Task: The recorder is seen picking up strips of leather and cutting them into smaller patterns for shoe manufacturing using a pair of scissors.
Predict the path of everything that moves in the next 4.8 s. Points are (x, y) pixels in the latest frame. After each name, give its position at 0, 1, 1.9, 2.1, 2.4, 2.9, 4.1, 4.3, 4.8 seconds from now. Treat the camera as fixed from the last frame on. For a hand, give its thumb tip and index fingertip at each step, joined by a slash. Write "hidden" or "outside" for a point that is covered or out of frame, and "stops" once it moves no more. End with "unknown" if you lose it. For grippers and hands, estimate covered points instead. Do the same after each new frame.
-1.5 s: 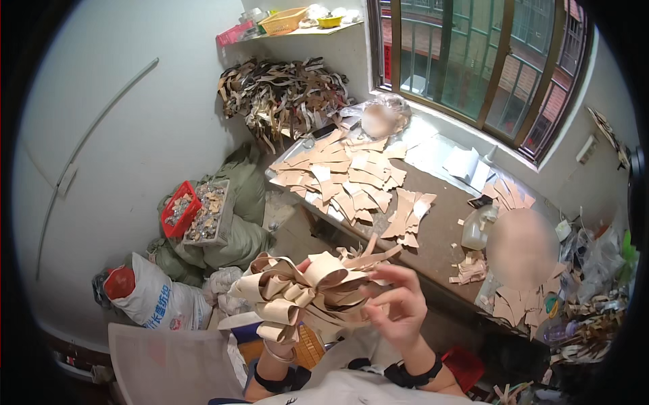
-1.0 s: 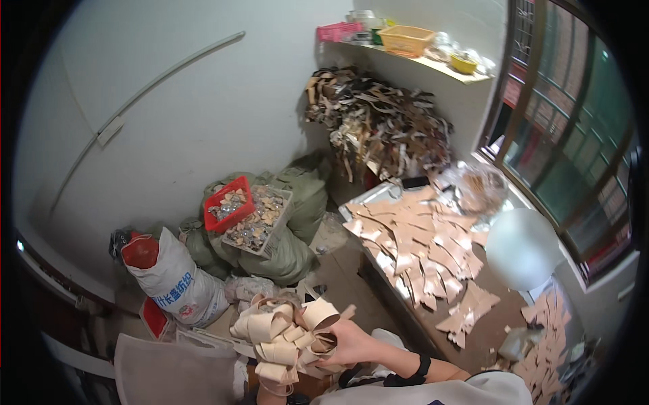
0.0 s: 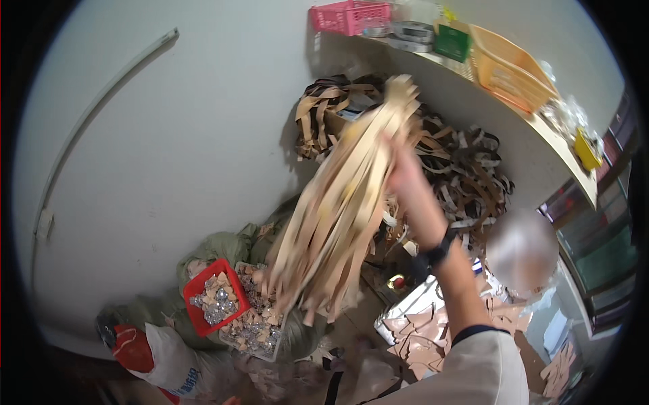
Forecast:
bundle of long beige leather strips: (340, 202) (371, 151) stops
left hand: outside/(234, 400) (319, 376)/(322, 371) outside outside outside outside outside outside outside
right hand: (383, 135)/(375, 133) (401, 391)/(400, 385) outside outside outside outside outside outside unknown

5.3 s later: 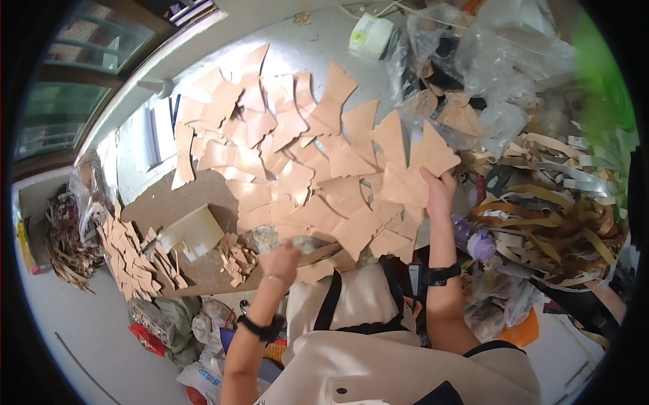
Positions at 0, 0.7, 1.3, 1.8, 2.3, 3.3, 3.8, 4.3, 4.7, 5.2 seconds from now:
stack of tan leather cutouts: (418, 174) (450, 187) (327, 128) (333, 157) (321, 188) (264, 224) (336, 204) (303, 230) (284, 253) (276, 265)
clear plastic bag: hidden (499, 123) (499, 123) (499, 123) (499, 123) (508, 155) (450, 244) (335, 259) (321, 304) (300, 297)
left hand: (289, 263)/(295, 258) (328, 103)/(323, 104) (332, 111)/(319, 98) (319, 157)/(317, 143) (314, 210)/(312, 191) (278, 248)/(283, 220) (325, 241)/(350, 225) (274, 286)/(301, 264) (243, 311)/(275, 288) (229, 327)/(250, 291)
right hand: (425, 167)/(442, 153) (448, 163)/(451, 152) (388, 168)/(397, 153) (354, 149)/(356, 126) (359, 197)/(348, 174) (531, 166)/(524, 156) (476, 236)/(464, 215) (403, 295)/(409, 264) (333, 296)/(324, 276) (327, 289)/(326, 284)

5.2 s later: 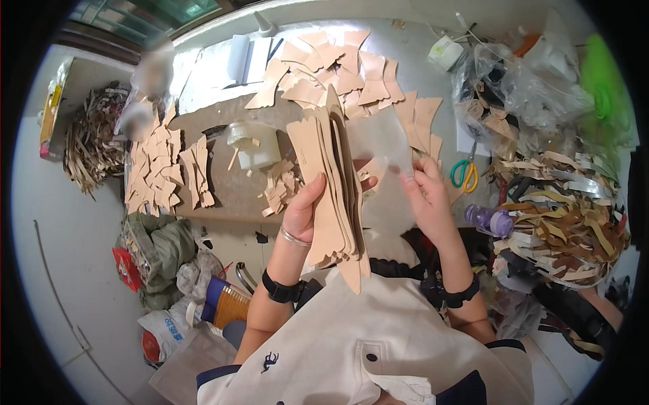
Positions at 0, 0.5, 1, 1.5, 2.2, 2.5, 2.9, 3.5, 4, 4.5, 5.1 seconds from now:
stack of tan leather cutouts: (331, 190) (325, 199) (253, 217) (322, 252) (292, 155) (332, 145) (418, 74) (418, 74) hidden hidden hidden
clear plastic bag: (383, 177) (377, 189) (358, 188) (327, 168) (295, 148) (371, 146) (427, 82) stops
thick stack of tan leather cutouts: hidden hidden hidden hidden hidden hidden (451, 195) (462, 212) (441, 166) (440, 176) (438, 185)
left hand: (317, 175)/(350, 151) (323, 186)/(348, 164) (259, 212)/(261, 202) (343, 239)/(351, 226) (251, 143)/(269, 125) (333, 121)/(314, 109) (404, 98)/(401, 99) (368, 196)/(374, 191) (352, 186)/(353, 181) (333, 167)/(340, 151) (333, 172)/(344, 156)
right hand: (404, 179)/(402, 179) (385, 174)/(381, 178) (424, 139)/(418, 141) (340, 208)/(336, 212) (365, 246)/(349, 224) (437, 186)/(428, 163) (475, 126)/(476, 129) (460, 217)/(464, 213) (439, 173)/(453, 161) (437, 178)/(440, 174) (433, 198)/(448, 187)

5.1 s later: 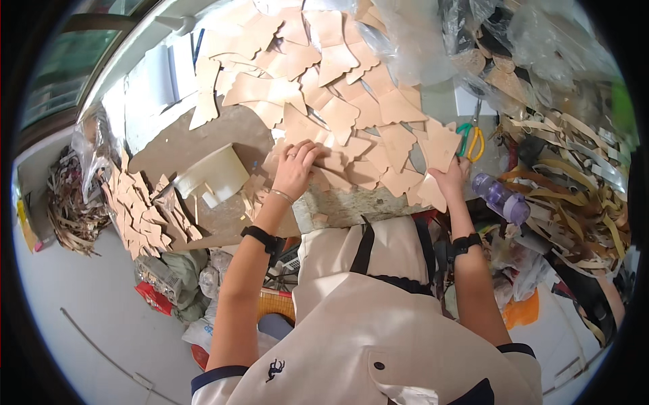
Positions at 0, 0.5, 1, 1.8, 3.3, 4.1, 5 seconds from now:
thick stack of tan leather cutouts: (438, 162) (430, 167) (421, 184) (394, 201) (420, 138) (386, 132) (418, 140)
left hand: (311, 171)/(318, 151) (305, 160)/(314, 137) (312, 185)/(313, 173) (345, 221)/(350, 213) (305, 155)/(315, 148) (284, 176)/(288, 172) (322, 146)/(312, 136)
right hand: (433, 169)/(449, 153) (433, 172)/(437, 153) (428, 185)/(434, 167) (409, 193)/(392, 163) (418, 139)/(421, 113) (416, 149)/(411, 123) (414, 148)/(417, 126)

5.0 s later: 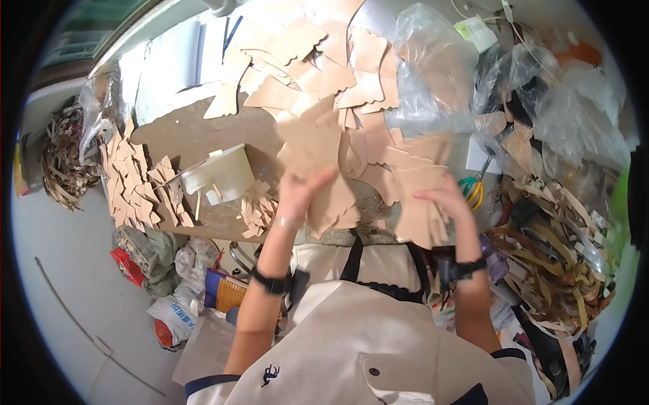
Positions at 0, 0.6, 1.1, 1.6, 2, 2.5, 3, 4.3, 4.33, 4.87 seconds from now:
clear plastic bag: (434, 71) (434, 71) (434, 71) (434, 71) (428, 73) (431, 120) (432, 136) (462, 85) stops
thick stack of tan leather cutouts: (423, 190) (447, 211) (467, 214) (435, 154) (456, 189) (436, 238) (468, 193) (467, 88) stops
fanned bunch of tan leather cutouts: hidden hidden hidden hidden hidden hidden hidden (381, 185) (377, 181) (394, 104)
left hand: (334, 178)/(326, 163) (343, 195)/(341, 164) (389, 210)/(411, 199) (444, 171)/(431, 134) (402, 91)/(407, 82) (520, 158)/(522, 150) (405, 180)/(420, 164) (364, 150)/(367, 144) (369, 151)/(371, 147) (294, 108)/(269, 108)
right hand: (417, 193)/(423, 171) (448, 217)/(444, 197) (468, 234)/(468, 205) (446, 187)/(430, 156) (469, 208)/(460, 181) (443, 236)/(435, 200) (479, 183)/(470, 171) (391, 176)/(395, 165) (382, 184)/(386, 171) (386, 102)/(389, 95)

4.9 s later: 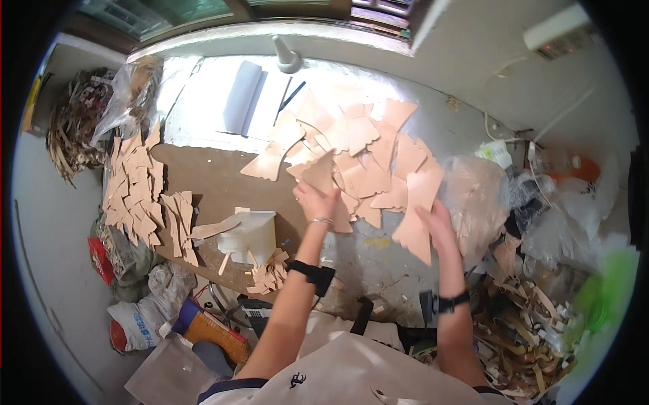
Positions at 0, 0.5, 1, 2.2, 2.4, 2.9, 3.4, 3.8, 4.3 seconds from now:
fanned bunch of tan leather cutouts: (419, 213) (421, 189) (423, 160) (395, 179) (388, 173) (461, 194) (419, 185) (341, 182) (324, 144)
left hand: (330, 188)/(306, 180) (329, 196)/(307, 188) (279, 159)/(264, 150) (336, 137)/(320, 129) (333, 139)/(317, 128) (306, 196)/(303, 191) (305, 206)/(310, 201) (323, 198)/(291, 186) (323, 149)/(304, 137)
right hand: (414, 210)/(417, 202) (419, 188)/(428, 177) (420, 155)/(423, 144) (388, 165)/(398, 151) (383, 173)/(397, 154) (473, 184)/(456, 173) (420, 175)/(408, 159) (359, 189)/(373, 165) (392, 215)/(399, 191)

